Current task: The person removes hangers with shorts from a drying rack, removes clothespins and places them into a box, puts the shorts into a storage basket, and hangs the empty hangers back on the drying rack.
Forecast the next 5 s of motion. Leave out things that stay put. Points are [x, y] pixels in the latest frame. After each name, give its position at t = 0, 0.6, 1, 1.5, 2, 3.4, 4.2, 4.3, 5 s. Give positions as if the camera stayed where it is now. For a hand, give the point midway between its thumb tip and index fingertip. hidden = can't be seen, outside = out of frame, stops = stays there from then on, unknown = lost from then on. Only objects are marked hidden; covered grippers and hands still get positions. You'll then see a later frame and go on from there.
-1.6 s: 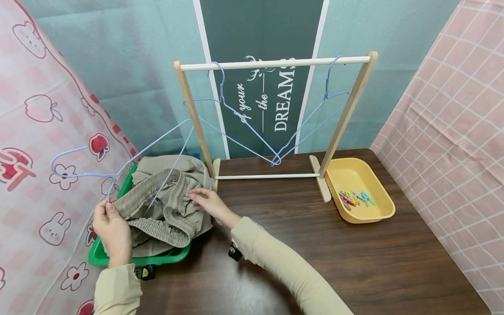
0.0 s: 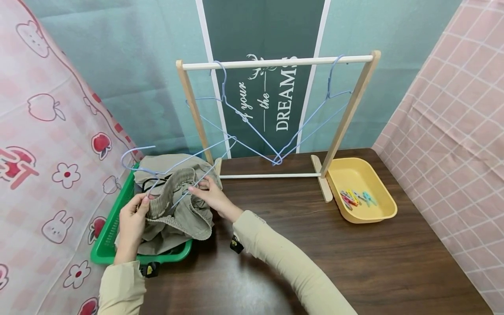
light blue wire hanger: [177, 178] [187, 177] [182, 176] [183, 176] [187, 174] [189, 166] [185, 163] [184, 162] [185, 149]
left hand: [152, 197] [161, 195] [148, 189] [149, 183] [152, 176] [147, 173] [142, 172] [143, 170] [148, 163]
right hand: [199, 182] [208, 177] [223, 166] [248, 153] [252, 160] [307, 171] [356, 120] [356, 118] [352, 124]

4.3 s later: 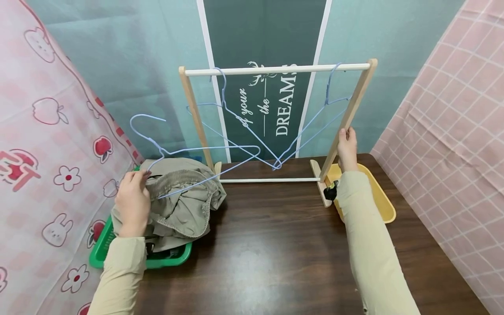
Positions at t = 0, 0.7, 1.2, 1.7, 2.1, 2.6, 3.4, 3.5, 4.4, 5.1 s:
light blue wire hanger: [185, 166] [187, 153] [198, 144] [222, 139] [236, 141] [244, 142] [258, 144] [262, 144] [269, 139] [268, 134]
left hand: [144, 173] [150, 166] [163, 159] [192, 161] [213, 164] [233, 161] [262, 159] [264, 157] [270, 154] [273, 147]

